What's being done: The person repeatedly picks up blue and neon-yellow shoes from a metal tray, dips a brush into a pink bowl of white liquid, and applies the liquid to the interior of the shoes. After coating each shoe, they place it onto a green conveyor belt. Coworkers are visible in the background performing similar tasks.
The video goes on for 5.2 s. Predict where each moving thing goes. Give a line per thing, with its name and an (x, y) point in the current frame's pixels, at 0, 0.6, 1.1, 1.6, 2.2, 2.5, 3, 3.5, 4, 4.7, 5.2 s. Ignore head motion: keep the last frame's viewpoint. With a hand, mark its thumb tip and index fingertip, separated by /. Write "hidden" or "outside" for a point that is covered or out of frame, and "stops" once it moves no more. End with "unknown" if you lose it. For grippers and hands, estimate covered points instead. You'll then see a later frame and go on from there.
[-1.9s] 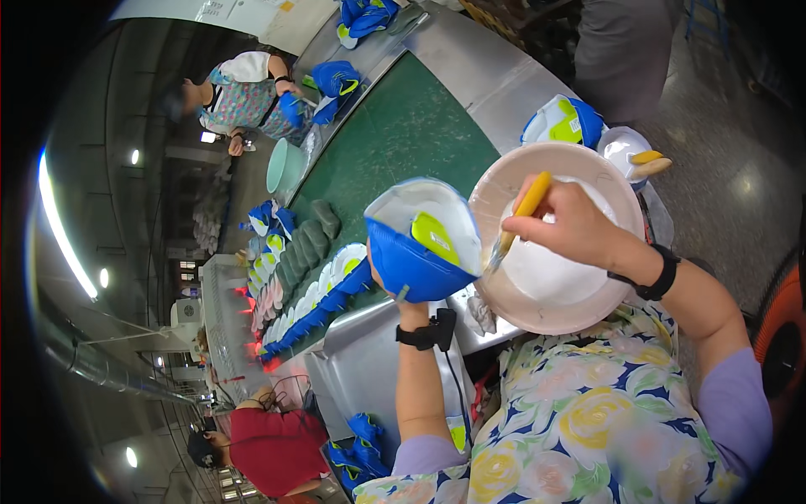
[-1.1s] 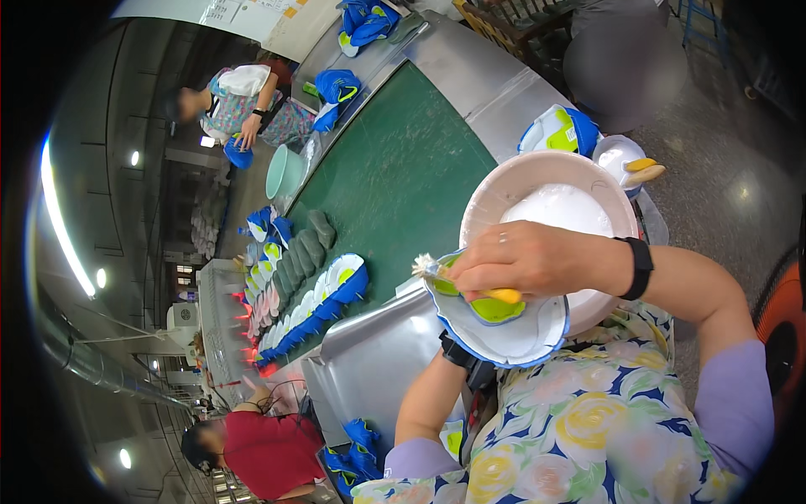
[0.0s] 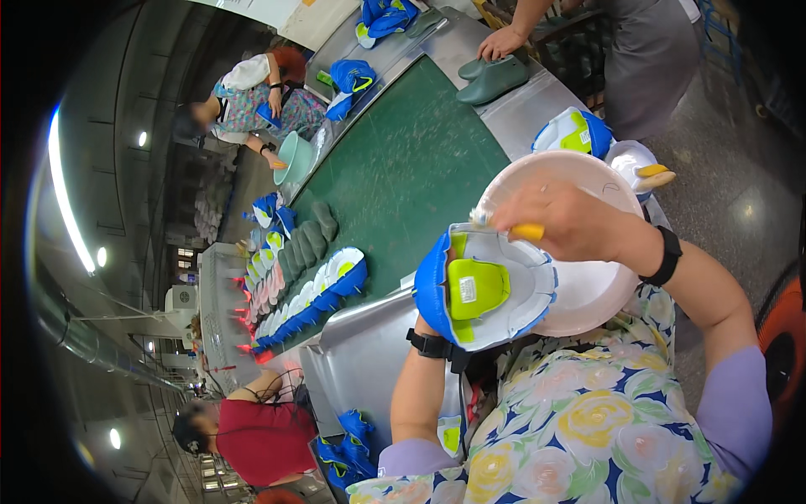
yellow-handled brush: (510, 227) (520, 207) (578, 218) (575, 223) (545, 254) (541, 265) (518, 255) (546, 204) (542, 188) (537, 214) (522, 223)
blue and neon-yellow shoe: (485, 286) (459, 277) (378, 250) (354, 268) stops
blue and neon-yellow shoe: (356, 426) (356, 426) (356, 426) (356, 426) (348, 414) (393, 358) (411, 357) (406, 295) (456, 233) (453, 224) (486, 294)
left hand: (437, 249)/(467, 238) (428, 260)/(449, 242) (374, 259)/(366, 252) (333, 319)/(318, 324) (355, 417)/(352, 412) (409, 367)/(422, 359) (410, 368)/(413, 348) (388, 297)/(390, 272) (441, 231)/(431, 208) (424, 230)/(405, 212) (460, 249)/(480, 230)
right hand: (522, 238)/(515, 227) (518, 215)/(528, 205) (581, 214)/(583, 204) (578, 214)/(578, 207) (543, 251)/(544, 240) (542, 265)/(545, 253) (522, 263)/(521, 251) (549, 215)/(550, 201) (534, 188)/(547, 185) (530, 217)/(537, 207) (524, 244)/(521, 225)

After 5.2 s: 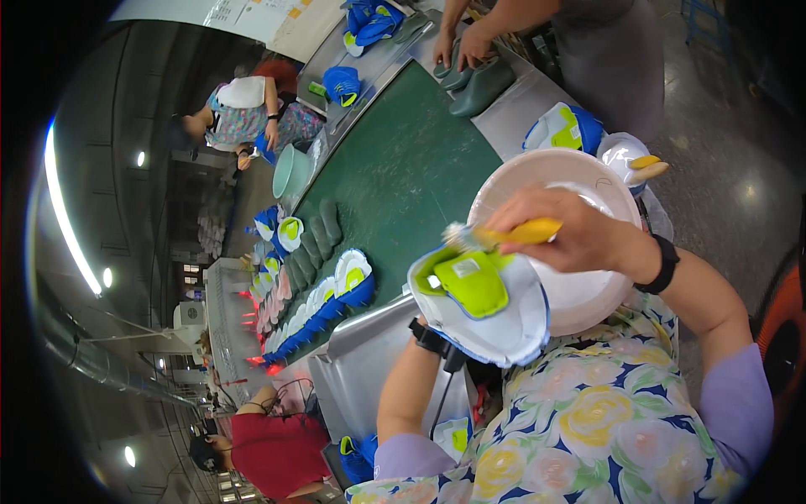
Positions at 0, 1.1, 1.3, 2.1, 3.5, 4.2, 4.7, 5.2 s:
yellow-handled brush: (504, 234) (509, 231) (541, 236) (561, 203) (547, 237) (590, 238) (563, 211) (528, 259)
blue and neon-yellow shoe: (479, 302) (486, 281) (475, 279) (424, 247) (359, 269) stops
blue and neon-yellow shoe: hidden hidden hidden hidden hidden (375, 335) (381, 329) (310, 382)
blue and neon-yellow shoe: hidden hidden hidden hidden (359, 427) (381, 390) stops
left hand: (450, 259)/(470, 238) (424, 248)/(453, 228) (423, 251)/(450, 232) (413, 269)/(407, 251) (376, 430)/(370, 430) (381, 328)/(380, 313) (390, 359)/(385, 342) (301, 391)/(279, 380)
right hand: (508, 254)/(502, 237) (520, 236)/(510, 234) (545, 245)/(536, 237) (559, 202)/(566, 194) (547, 231)/(546, 223) (591, 235)/(590, 222) (563, 209)/(569, 201) (532, 272)/(531, 259)

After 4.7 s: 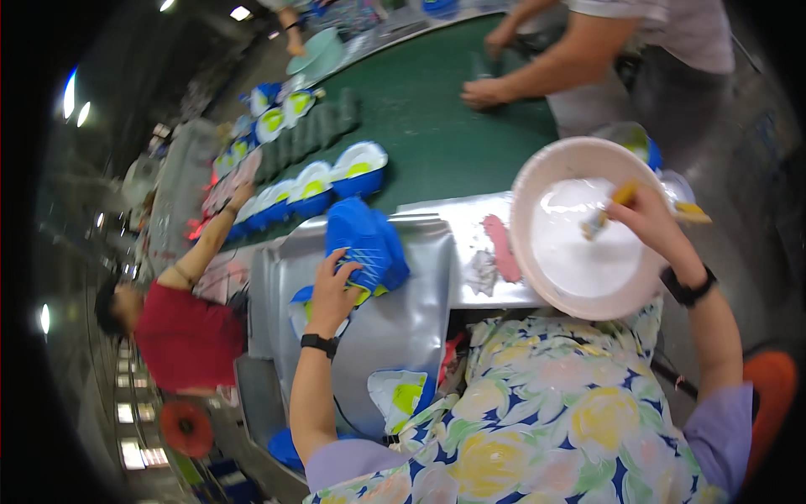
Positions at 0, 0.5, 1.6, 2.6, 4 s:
yellow-handled brush: (609, 210) (558, 238) (624, 175) (593, 211) (620, 188)
blue and neon-yellow shoe: (356, 246) (254, 281) (483, 167) (516, 278) (491, 190)
left hand: (353, 284)/(356, 262) (242, 290)/(219, 267) (497, 136)/(502, 122) (547, 208)/(564, 204) (489, 148)/(519, 145)
right hand: (612, 209)/(616, 205) (557, 251)/(559, 239) (625, 169)/(625, 178) (595, 233)/(602, 217) (623, 184)/(626, 185)

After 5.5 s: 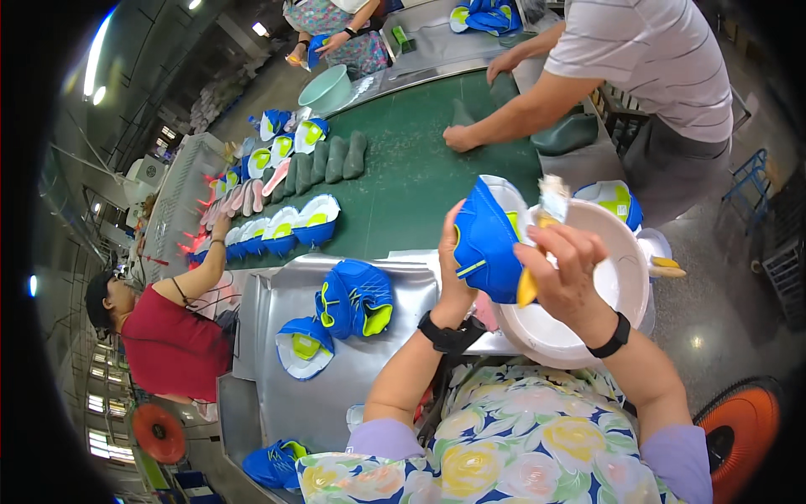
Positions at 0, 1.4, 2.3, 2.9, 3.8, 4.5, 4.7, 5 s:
yellow-handled brush: (539, 242) (608, 260) (593, 272) (601, 209) (586, 237) (531, 287) (580, 270) (546, 257)
blue and neon-yellow shoe: (491, 239) (351, 206) stops
blue and neon-yellow shoe: (364, 296) (364, 296) (356, 269) (519, 260) (510, 221) (526, 291) (530, 295) (536, 308)
left hand: (480, 227)/(473, 200) (320, 221)/(321, 210) (341, 268)/(342, 254) (495, 231)/(507, 229) (473, 213)/(472, 202) (513, 252)/(523, 253) (495, 245)/(527, 250) (513, 260)/(547, 265)
right hand: (531, 257)/(521, 245) (612, 262)/(614, 254) (589, 280)/(594, 270) (597, 215)/(603, 204) (582, 236)/(586, 238) (548, 286)/(536, 281) (579, 271)/(576, 259) (550, 280)/(554, 265)

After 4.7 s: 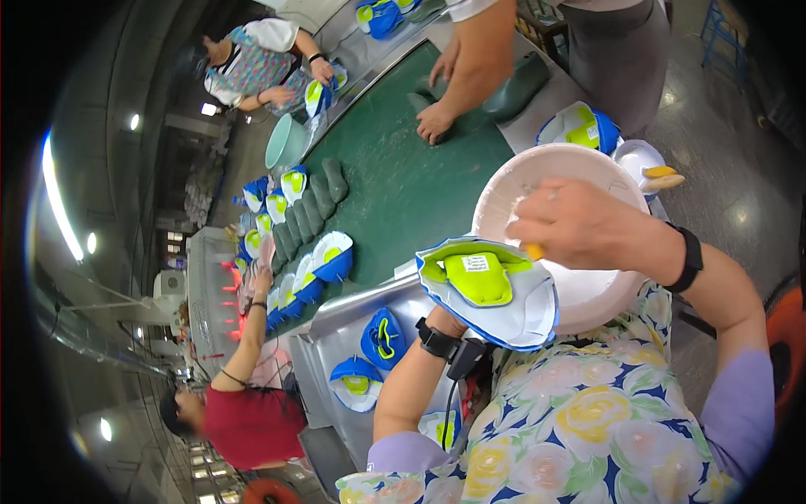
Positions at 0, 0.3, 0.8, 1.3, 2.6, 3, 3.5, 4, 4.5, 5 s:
yellow-handled brush: (529, 246) (469, 259) (522, 209) (528, 234) (577, 204) (581, 211) (563, 209) (566, 236) (557, 175) (544, 210)
blue and neon-yellow shoe: (487, 291) (499, 300) (485, 272) (478, 268) (386, 235) (357, 235) (349, 246) stops
blue and neon-yellow shoe: (383, 338) (383, 338) (383, 338) (383, 338) (383, 338) (383, 338) (388, 334) (398, 295) (464, 232) (445, 220)
left hand: (448, 247)/(481, 238) (475, 251)/(509, 242) (451, 251)/(482, 236) (443, 234)/(454, 212) (376, 250)/(371, 239) (358, 245)/(348, 234) (393, 343)/(381, 318) (368, 291)/(373, 272) (436, 225)/(440, 204) (428, 229)/(419, 212)
right hand: (529, 246)/(518, 237) (487, 278)/(478, 266) (519, 225)/(522, 210) (541, 244)/(532, 240) (579, 197)/(585, 188) (581, 205)/(584, 199) (561, 205)/(566, 202) (565, 248)/(564, 236) (550, 181)/(559, 166) (538, 205)/(546, 206)

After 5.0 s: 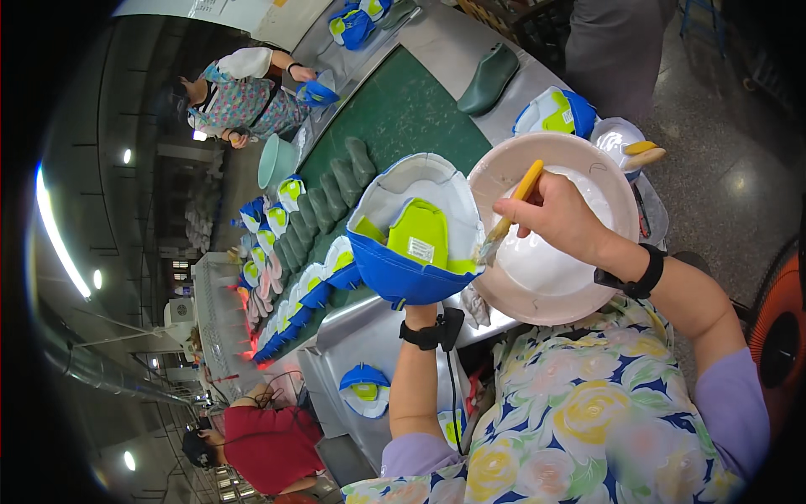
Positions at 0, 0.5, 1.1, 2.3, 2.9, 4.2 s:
yellow-handled brush: (510, 212) (528, 217) (499, 210) (526, 200) (555, 194) (518, 247)
blue and neon-yellow shoe: (417, 232) (455, 285) (468, 287) (394, 241) (351, 244) (347, 249)
left hand: (403, 242)/(394, 225) (419, 250)/(445, 232) (430, 259)/(453, 240) (401, 257)/(393, 241) (367, 268)/(355, 267) (402, 366)/(394, 353)
right hand: (502, 209)/(513, 207) (527, 238)/(527, 217) (503, 223)/(502, 206) (525, 190)/(527, 186) (559, 165)/(546, 176) (524, 249)/(518, 245)

